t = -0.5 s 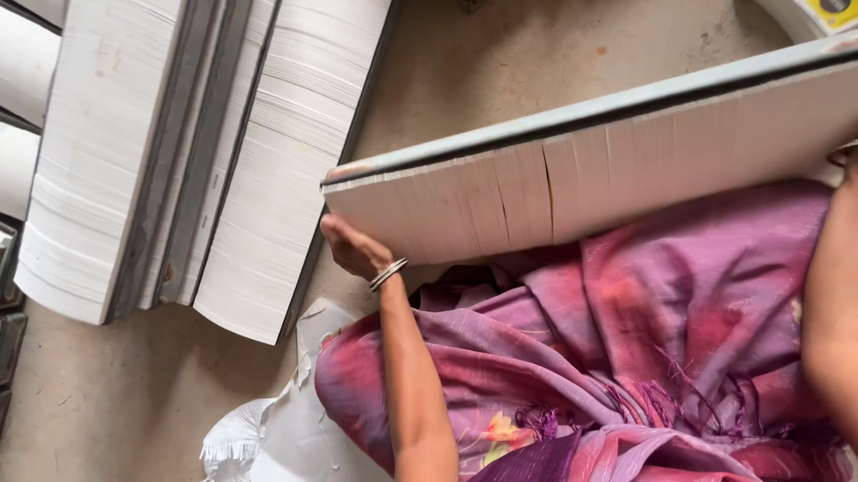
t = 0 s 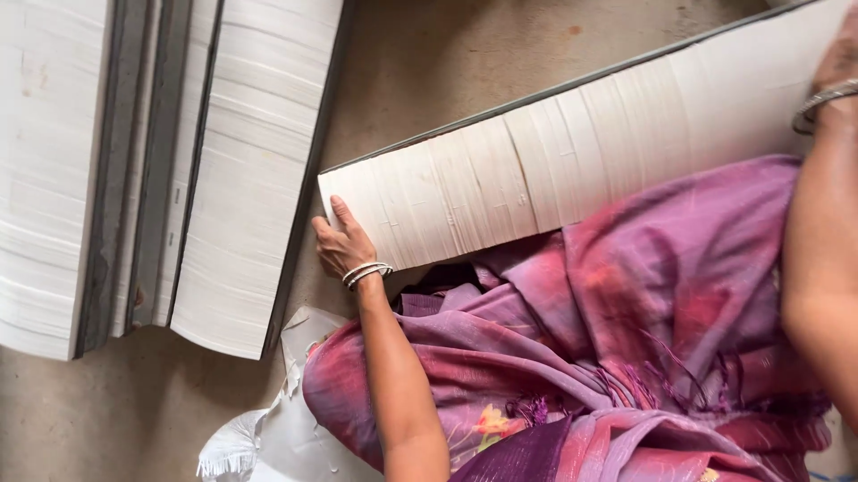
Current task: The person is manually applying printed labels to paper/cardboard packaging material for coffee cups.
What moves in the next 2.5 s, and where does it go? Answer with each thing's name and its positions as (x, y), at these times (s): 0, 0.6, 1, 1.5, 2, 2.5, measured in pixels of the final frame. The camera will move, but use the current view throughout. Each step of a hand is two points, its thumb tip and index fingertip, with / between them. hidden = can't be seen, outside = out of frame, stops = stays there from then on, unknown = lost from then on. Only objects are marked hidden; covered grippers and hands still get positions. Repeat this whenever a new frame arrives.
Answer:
long tray of stacked white paper cup blanks: (590, 145) (567, 173) stops
left hand: (335, 195)/(337, 226) (327, 192)/(324, 220) (392, 185)/(350, 172) (444, 180)/(404, 152) (435, 188)/(402, 156) (413, 183)/(368, 163)
right hand: (714, 7)/(715, 23) (785, 78)/(779, 98) (627, 94)/(643, 71) (475, 155)/(479, 105) (456, 171)/(453, 124) (498, 146)/(509, 100)

